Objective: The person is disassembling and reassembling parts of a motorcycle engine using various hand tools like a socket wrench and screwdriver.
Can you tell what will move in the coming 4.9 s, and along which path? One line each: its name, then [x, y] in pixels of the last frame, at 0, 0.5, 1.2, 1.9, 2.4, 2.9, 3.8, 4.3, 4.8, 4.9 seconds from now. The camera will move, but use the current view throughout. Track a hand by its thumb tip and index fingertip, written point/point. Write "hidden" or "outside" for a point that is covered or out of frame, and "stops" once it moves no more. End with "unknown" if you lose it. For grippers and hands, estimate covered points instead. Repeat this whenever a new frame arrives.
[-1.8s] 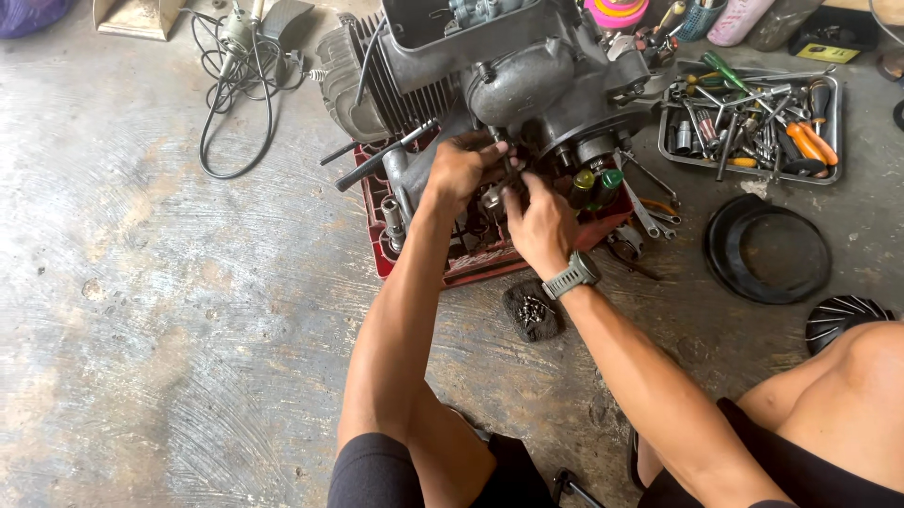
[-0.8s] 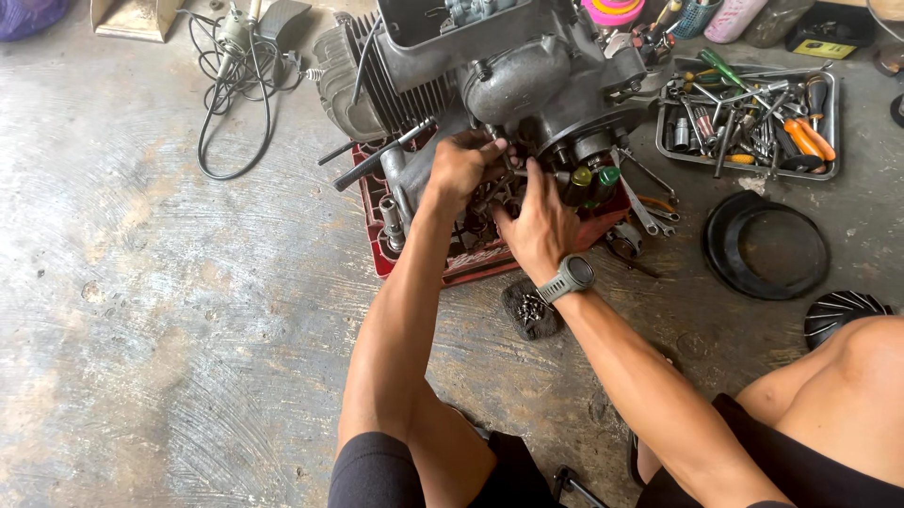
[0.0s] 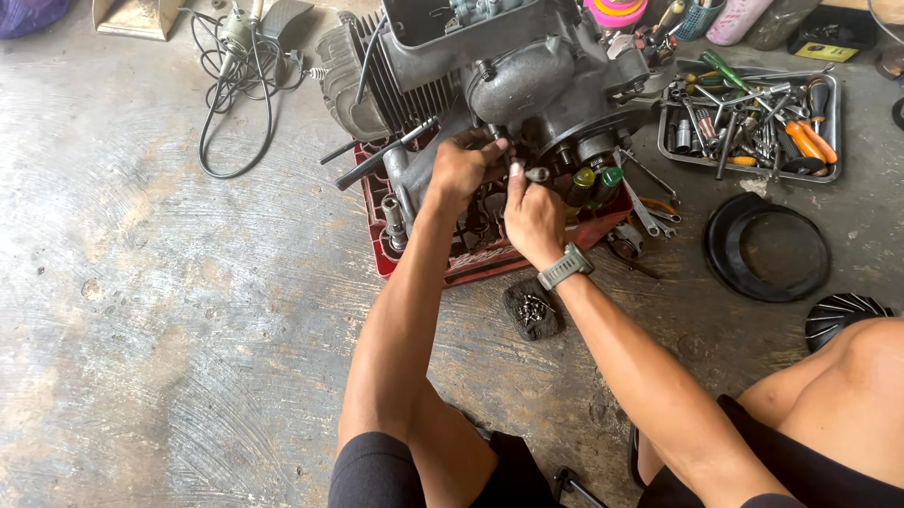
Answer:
right hand: [520, 166]/[508, 208] [535, 160]/[501, 197] [493, 203]/[525, 166] [499, 179]/[517, 177] [516, 166]/[515, 206] [526, 160]/[508, 199] [481, 198]/[510, 161] [487, 189]/[513, 165] [517, 168]/[516, 194] [521, 166]/[513, 199]

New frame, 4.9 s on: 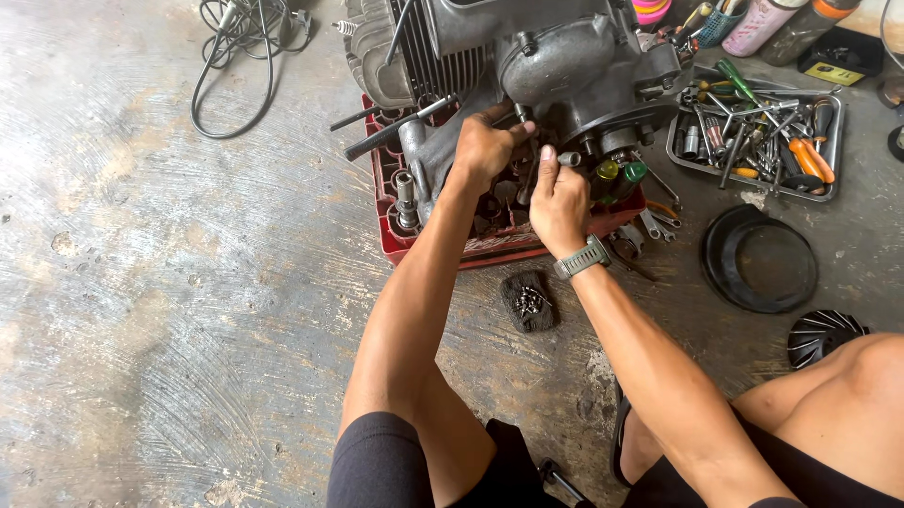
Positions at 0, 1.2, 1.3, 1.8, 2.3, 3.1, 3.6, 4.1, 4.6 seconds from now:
Y-shaped metal socket wrench: [544, 155] [541, 157] [539, 146] [530, 126] [527, 128] [531, 161] [531, 161] [538, 157] [545, 155]
right hand: [549, 153]/[533, 187] [536, 187]/[534, 171] [547, 178]/[528, 145] [541, 156]/[531, 124] [520, 170]/[532, 121] [527, 153]/[526, 126] [529, 149]/[527, 123] [533, 141]/[519, 124] [533, 142]/[514, 133]

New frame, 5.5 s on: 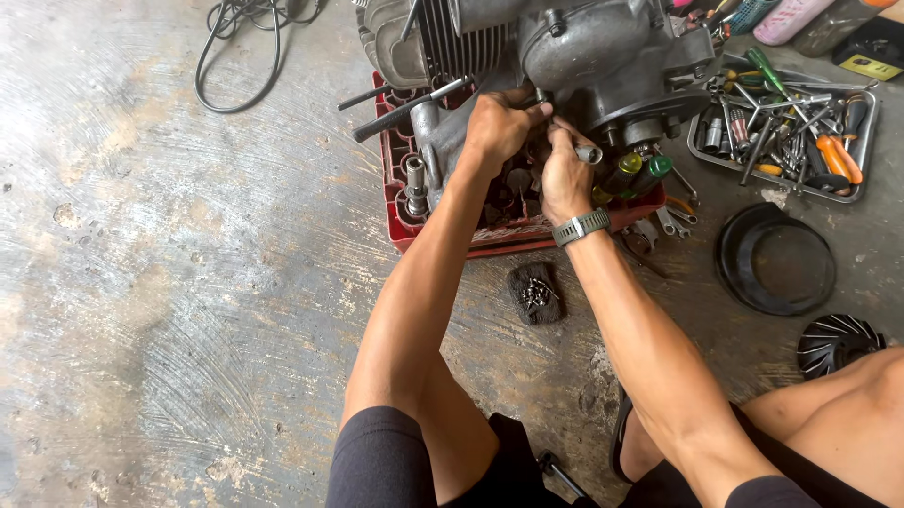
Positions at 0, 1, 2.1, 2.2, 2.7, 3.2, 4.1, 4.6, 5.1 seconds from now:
Y-shaped metal socket wrench: [568, 141] [555, 157] [558, 106] [562, 102] [581, 86] [579, 95] [562, 113] [578, 101] [575, 102]
left hand: [553, 106]/[538, 91] [552, 127]/[543, 110] [562, 42]/[557, 51] [564, 41]/[559, 50] [566, 39]/[559, 53] [570, 37]/[565, 57] [569, 49]/[565, 57] stops
right hand: [554, 129]/[538, 131] [544, 163]/[534, 143] [567, 77]/[567, 51] [571, 75]/[562, 52] [577, 70]/[569, 60] [576, 66]/[571, 83] [526, 129]/[572, 84] [571, 98]/[573, 86] [629, 81]/[567, 83]

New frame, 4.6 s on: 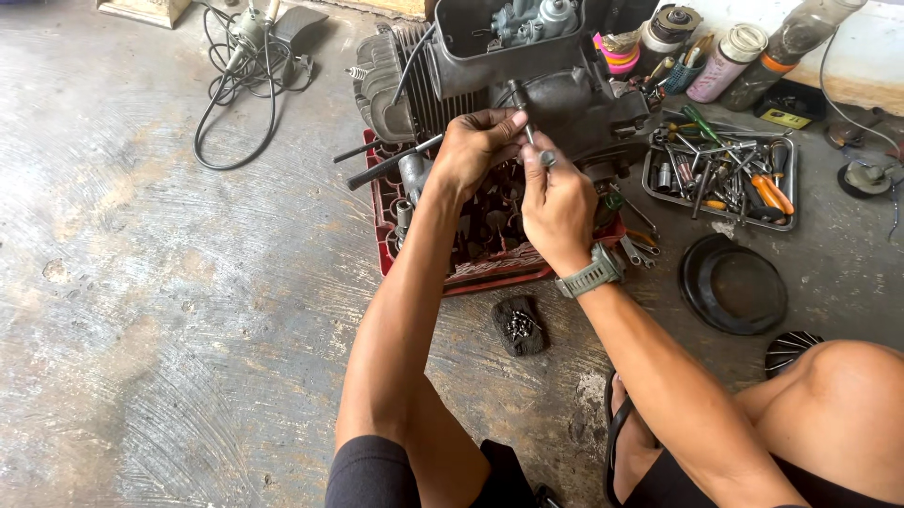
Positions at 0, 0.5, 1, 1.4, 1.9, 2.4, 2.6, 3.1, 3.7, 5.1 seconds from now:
Y-shaped metal socket wrench: [537, 150] [535, 151] [535, 150] [535, 147] [539, 149] [544, 150] [542, 148] [537, 150] [538, 147] [516, 168]
right hand: [529, 147]/[532, 138] [574, 133]/[527, 136] [572, 144]/[525, 149] [493, 170]/[536, 134] [530, 145]/[537, 127] [560, 136]/[523, 159] [566, 131]/[524, 151] [540, 132]/[518, 164] [563, 129]/[517, 153] [525, 140]/[529, 136]

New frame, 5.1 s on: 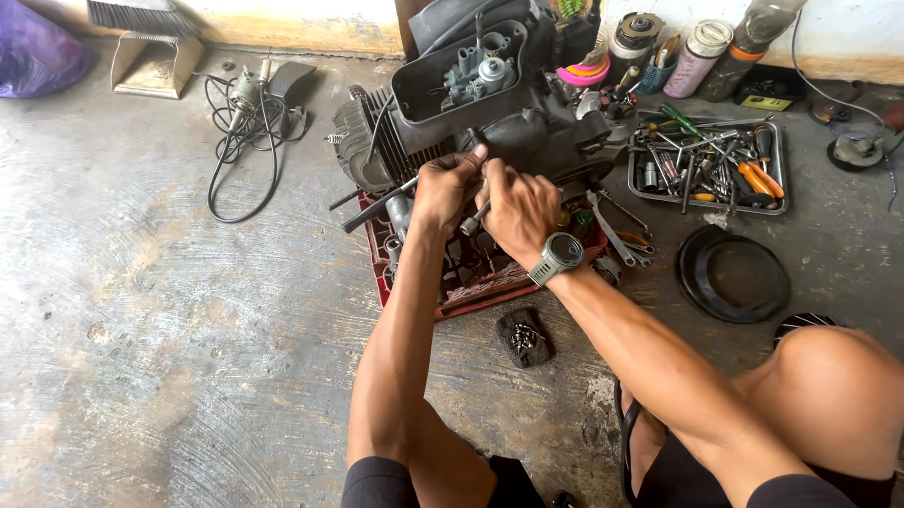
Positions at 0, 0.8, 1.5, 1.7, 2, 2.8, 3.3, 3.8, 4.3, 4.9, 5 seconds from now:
Y-shaped metal socket wrench: [483, 206] [475, 207] [477, 201] [479, 200] [478, 204] [601, 155] [580, 127] [576, 128] [577, 135] [598, 265] [574, 264]
left hand: [489, 145]/[489, 160] [481, 153]/[484, 163] [483, 148]/[487, 157] [484, 150]/[488, 158] [483, 150]/[487, 155] [561, 134]/[560, 139] [547, 139]/[552, 141] [547, 139]/[555, 142] [553, 142]/[559, 141] [506, 206]/[507, 209] [484, 212]/[480, 206]
right hand: [485, 183]/[489, 179] [485, 187]/[486, 176] [485, 178]/[488, 172] [485, 180]/[488, 172] [484, 179]/[486, 171] [575, 158]/[574, 137] [571, 159]/[559, 143] [568, 159]/[563, 141] [574, 165]/[563, 142] [537, 224]/[547, 214] [538, 224]/[539, 221]

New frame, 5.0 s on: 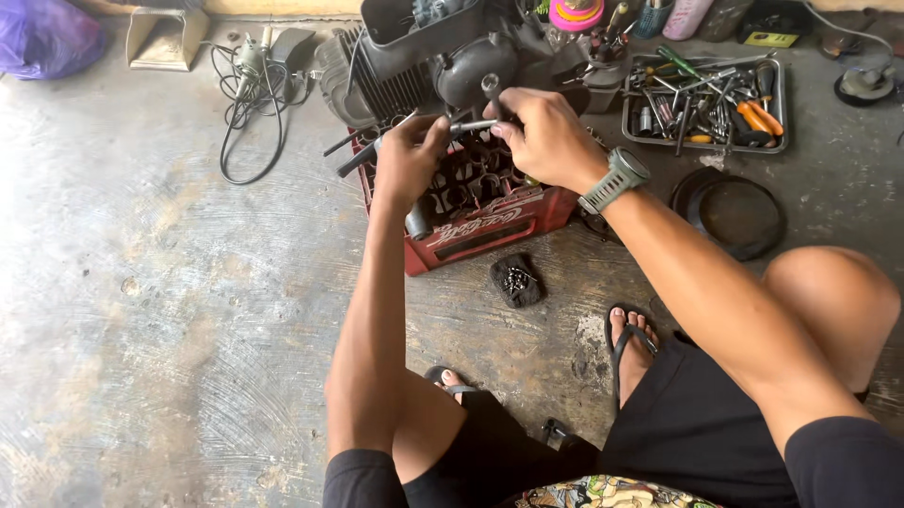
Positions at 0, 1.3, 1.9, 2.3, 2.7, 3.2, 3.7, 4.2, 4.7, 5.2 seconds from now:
Y-shaped metal socket wrench: [494, 120] [450, 169] [447, 172] [450, 171] [515, 175] [515, 175] hidden hidden hidden hidden
green-handled screwdriver: [560, 151] [560, 151] [560, 151] [560, 151] [560, 151] [560, 150] [565, 146] [560, 155] [562, 152] [571, 137]
left hand: [447, 119]/[449, 121] [424, 147]/[428, 146] [433, 148]/[437, 148] [438, 145]/[440, 144] [454, 90]/[458, 89] [519, 163]/[520, 154] [545, 159]/[548, 145] [530, 156]/[529, 143] [516, 165]/[514, 149] [540, 167]/[535, 142]
right hand: [496, 127]/[496, 123] [463, 196]/[460, 186] [459, 198]/[456, 190] [461, 196]/[459, 188] [519, 104]/[513, 107] [566, 173]/[562, 133] [574, 152]/[567, 121] [562, 168]/[557, 137] [563, 174]/[561, 135] [576, 148]/[572, 122]

